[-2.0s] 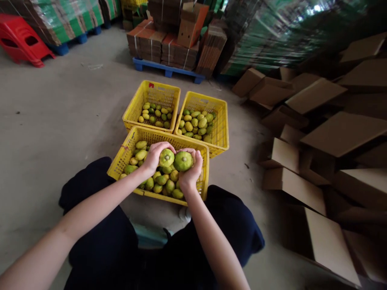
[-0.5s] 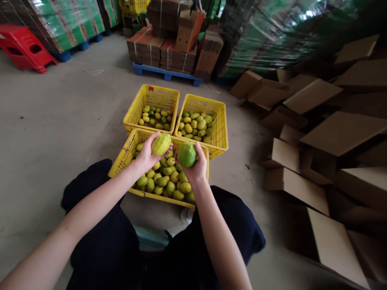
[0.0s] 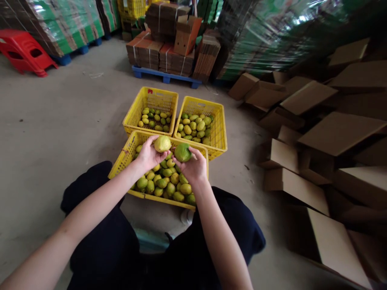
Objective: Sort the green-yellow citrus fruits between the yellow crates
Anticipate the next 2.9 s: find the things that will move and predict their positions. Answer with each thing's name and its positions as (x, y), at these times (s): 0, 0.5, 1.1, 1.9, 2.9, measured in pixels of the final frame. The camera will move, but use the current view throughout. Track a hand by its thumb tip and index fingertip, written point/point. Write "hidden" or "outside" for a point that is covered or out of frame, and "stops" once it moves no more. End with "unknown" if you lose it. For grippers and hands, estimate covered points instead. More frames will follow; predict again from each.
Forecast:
pale yellow citrus fruit: (162, 144) (167, 140) (168, 137) (160, 149) (158, 146)
dark green citrus fruit: (183, 153) (191, 146) (187, 144) (182, 154) (185, 153)
left hand: (158, 137)/(169, 140) (172, 143)/(167, 134) (166, 139)/(167, 127) (156, 141)/(163, 135) (153, 140)/(162, 133)
right hand: (189, 146)/(184, 145) (182, 150)/(197, 140) (187, 150)/(196, 140) (192, 149)/(185, 143) (196, 150)/(188, 143)

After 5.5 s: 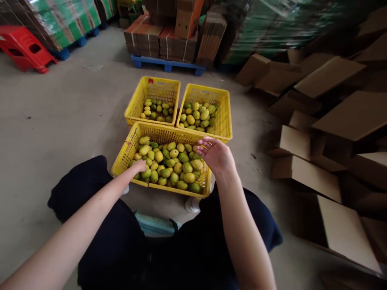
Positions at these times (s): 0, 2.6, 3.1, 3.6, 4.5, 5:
large yellow citrus fruit: hidden (220, 134) (214, 124) (190, 138) (194, 134) (197, 136)
light green citrus fruit: hidden hidden (177, 122) (166, 128) (174, 132) (176, 134)
left hand: (153, 167)/(151, 164) (177, 154)/(173, 155) (168, 121)/(178, 129) (167, 142)/(165, 122) (174, 145)/(175, 124) (176, 145)/(177, 125)
right hand: (206, 139)/(205, 138) (228, 124)/(220, 127) (209, 124)/(216, 112) (177, 146)/(189, 123) (187, 143)/(194, 121) (188, 145)/(198, 120)

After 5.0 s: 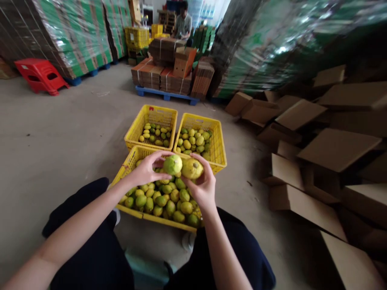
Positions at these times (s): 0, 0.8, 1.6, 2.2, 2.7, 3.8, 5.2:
large yellow citrus fruit: (192, 168) (190, 172) (195, 174) (186, 174) (184, 171) (183, 161) (183, 172)
light green citrus fruit: (172, 165) (158, 160) (160, 164) (154, 159) (159, 160) (163, 158) (165, 166)
left hand: (172, 177)/(174, 156) (158, 144)/(167, 149) (162, 155)/(168, 153) (154, 151)/(160, 153) (158, 151)/(164, 155) (159, 153)/(163, 144) (161, 151)/(167, 149)
right hand: (184, 176)/(192, 154) (194, 165)/(191, 162) (199, 161)/(190, 164) (192, 161)/(182, 165) (187, 162)/(181, 163) (179, 171)/(191, 154) (189, 160)/(185, 158)

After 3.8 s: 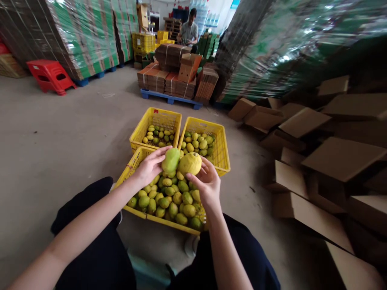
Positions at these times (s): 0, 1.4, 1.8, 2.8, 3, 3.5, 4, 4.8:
large yellow citrus fruit: (190, 164) (188, 174) (186, 176) (189, 176) (188, 180) (192, 170) stops
light green citrus fruit: (171, 160) (171, 169) (169, 170) (172, 170) (170, 172) (170, 164) stops
left hand: (167, 155)/(171, 147) (167, 154)/(174, 152) (168, 155)/(172, 153) (170, 154)/(176, 154) (172, 154)/(174, 157) (168, 152)/(175, 154) (167, 152)/(174, 148) (168, 152)/(178, 151)
right hand: (186, 174)/(198, 158) (195, 164)/(191, 162) (192, 164)/(190, 164) (199, 164)/(193, 164) (196, 166)/(190, 167) (202, 164)/(197, 162) (201, 161)/(196, 162) (201, 163)/(189, 161)

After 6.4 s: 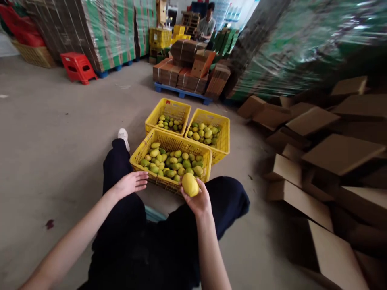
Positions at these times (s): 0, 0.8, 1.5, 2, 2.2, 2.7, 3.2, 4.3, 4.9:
large yellow citrus fruit: (190, 184) (195, 207) (202, 159) (206, 136) (207, 128) stops
large green-yellow citrus fruit: (154, 153) (154, 153) (154, 153) (154, 153) (154, 153) (154, 153) (160, 149) (207, 180) (186, 162)
left hand: (141, 175)/(146, 174) (123, 178)/(129, 174) (148, 166)/(149, 170) (147, 168)/(147, 173) (146, 169)/(147, 174) (148, 171)/(150, 173) (149, 172)/(151, 174) unknown
right hand: (194, 179)/(188, 175) (193, 192)/(185, 188) unknown

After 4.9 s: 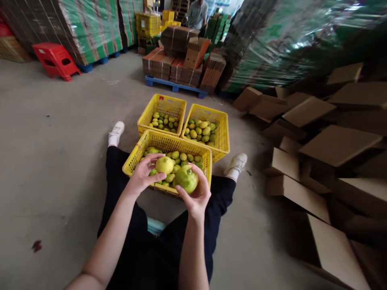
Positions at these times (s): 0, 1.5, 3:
large green-yellow citrus fruit: (186, 179) (191, 178) (194, 180)
left hand: (166, 176)/(164, 156) (172, 179)/(172, 155) (163, 160)/(169, 167)
right hand: (176, 186)/(191, 169) (178, 182)/(196, 168) (200, 170)/(189, 168)

